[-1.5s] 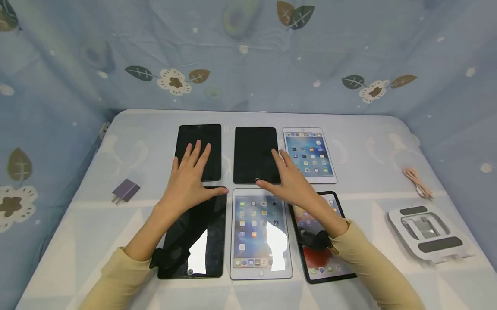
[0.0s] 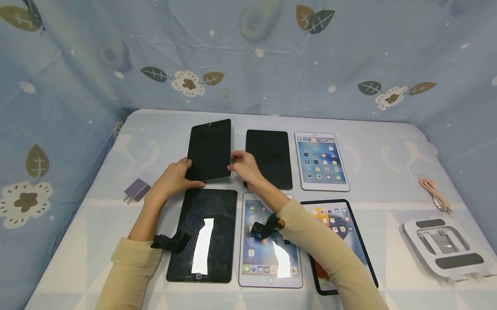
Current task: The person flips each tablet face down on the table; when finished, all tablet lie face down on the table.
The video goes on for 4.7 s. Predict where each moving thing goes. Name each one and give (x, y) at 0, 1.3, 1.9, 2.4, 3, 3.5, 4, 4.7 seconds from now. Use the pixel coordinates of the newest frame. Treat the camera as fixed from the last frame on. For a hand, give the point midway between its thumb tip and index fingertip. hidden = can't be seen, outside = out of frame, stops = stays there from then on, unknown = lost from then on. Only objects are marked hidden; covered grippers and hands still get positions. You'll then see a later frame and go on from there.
gray tablet with black screen: (210, 151) (234, 141) (223, 142) (211, 143) (214, 150) (216, 154) stops
left hand: (195, 172) (231, 172) (216, 149) (195, 155) (192, 165) (194, 170) (217, 169) (253, 174)
right hand: (227, 160) (236, 144) (221, 147) (214, 162) (221, 170) (222, 172) (232, 169) (279, 167)

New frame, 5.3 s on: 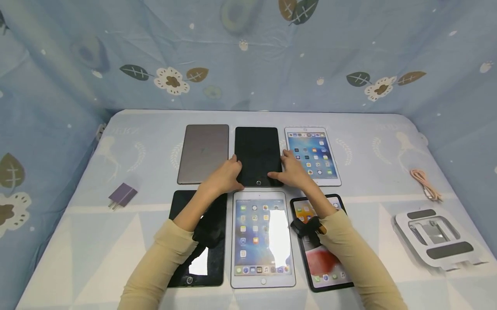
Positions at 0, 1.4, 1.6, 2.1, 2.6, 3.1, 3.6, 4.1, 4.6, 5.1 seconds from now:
gray tablet with black screen: (258, 157) (276, 147) (277, 147) (268, 143) (260, 143) (251, 143) (247, 146) (252, 150) (256, 153) (256, 154)
left hand: (240, 175) (264, 175) (266, 175) (268, 165) (260, 152) (242, 156) (233, 162) (236, 167) (239, 172) (237, 182)
right hand: (274, 165) (292, 145) (292, 143) (275, 141) (260, 154) (251, 167) (250, 169) (257, 170) (264, 172) (264, 173)

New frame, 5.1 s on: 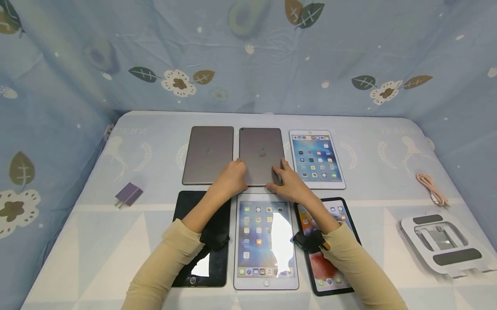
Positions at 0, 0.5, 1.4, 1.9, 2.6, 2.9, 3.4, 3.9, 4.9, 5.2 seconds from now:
gold tablet with white front: (316, 158) (316, 158) (317, 159) (316, 159) (327, 153) (336, 151) (334, 147) (326, 146) (308, 144) (306, 146)
left hand: (241, 183) (250, 180) (302, 185) (302, 186) (312, 179) (322, 178) (327, 172) (333, 159) (311, 155) (305, 159)
right hand: (269, 175) (270, 174) (330, 172) (334, 172) (352, 161) (362, 157) (354, 151) (341, 158) (313, 171) (311, 171)

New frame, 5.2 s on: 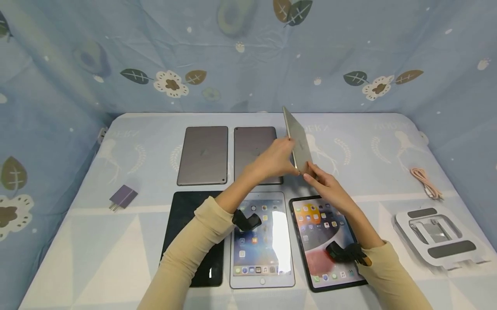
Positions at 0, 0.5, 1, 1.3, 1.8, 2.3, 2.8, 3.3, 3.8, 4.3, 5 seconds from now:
gold tablet with white front: (298, 144) (305, 149) (309, 152) stops
gray tablet with black screen: (193, 238) (193, 238) (193, 238) (193, 238) (193, 238) (193, 238) (193, 238) (193, 238) (193, 238) (192, 233) (209, 225)
left hand: (298, 156) (297, 162) (296, 171) (293, 179) (295, 178) (252, 177) (193, 195) (178, 219) (181, 222) (184, 219) (202, 205)
right hand: (305, 168) (311, 171) (314, 173) (315, 176) (316, 174) (270, 182) (223, 199) (219, 207) (216, 207) (214, 199) (221, 188)

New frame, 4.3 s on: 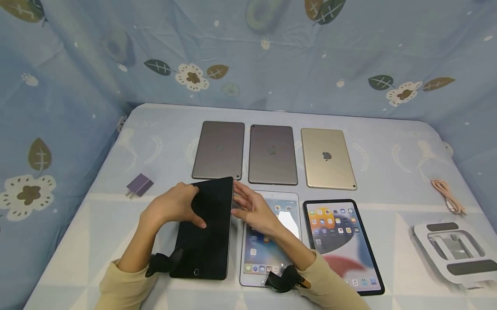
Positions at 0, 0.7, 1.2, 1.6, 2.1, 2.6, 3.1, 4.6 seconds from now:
gray tablet with black screen: (206, 227) (223, 221) (232, 220) (235, 220) (237, 218) (229, 215) (216, 216) (209, 223)
left hand: (200, 213) (218, 200) (228, 200) (231, 200) (233, 199) (227, 194) (206, 190) (191, 203)
right hand: (230, 195) (240, 185) (243, 184) (243, 183) (242, 183) (233, 185) (225, 205) (230, 215)

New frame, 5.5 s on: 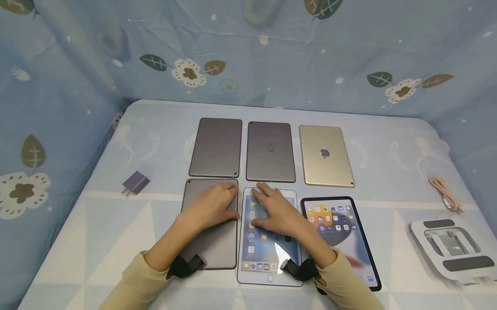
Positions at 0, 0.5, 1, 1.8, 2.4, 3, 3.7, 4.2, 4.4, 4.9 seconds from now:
gold tablet with white front: (269, 235) (269, 235) (269, 236) (277, 232) (293, 229) (301, 228) (299, 227) (290, 225) (287, 226) (275, 225)
left hand: (236, 203) (245, 210) (245, 214) (258, 219) (275, 217) (288, 217) (293, 215) (289, 201) (283, 198) (265, 200)
right hand: (249, 206) (283, 205) (286, 207) (295, 193) (306, 189) (311, 187) (306, 188) (293, 196) (288, 198) (283, 208)

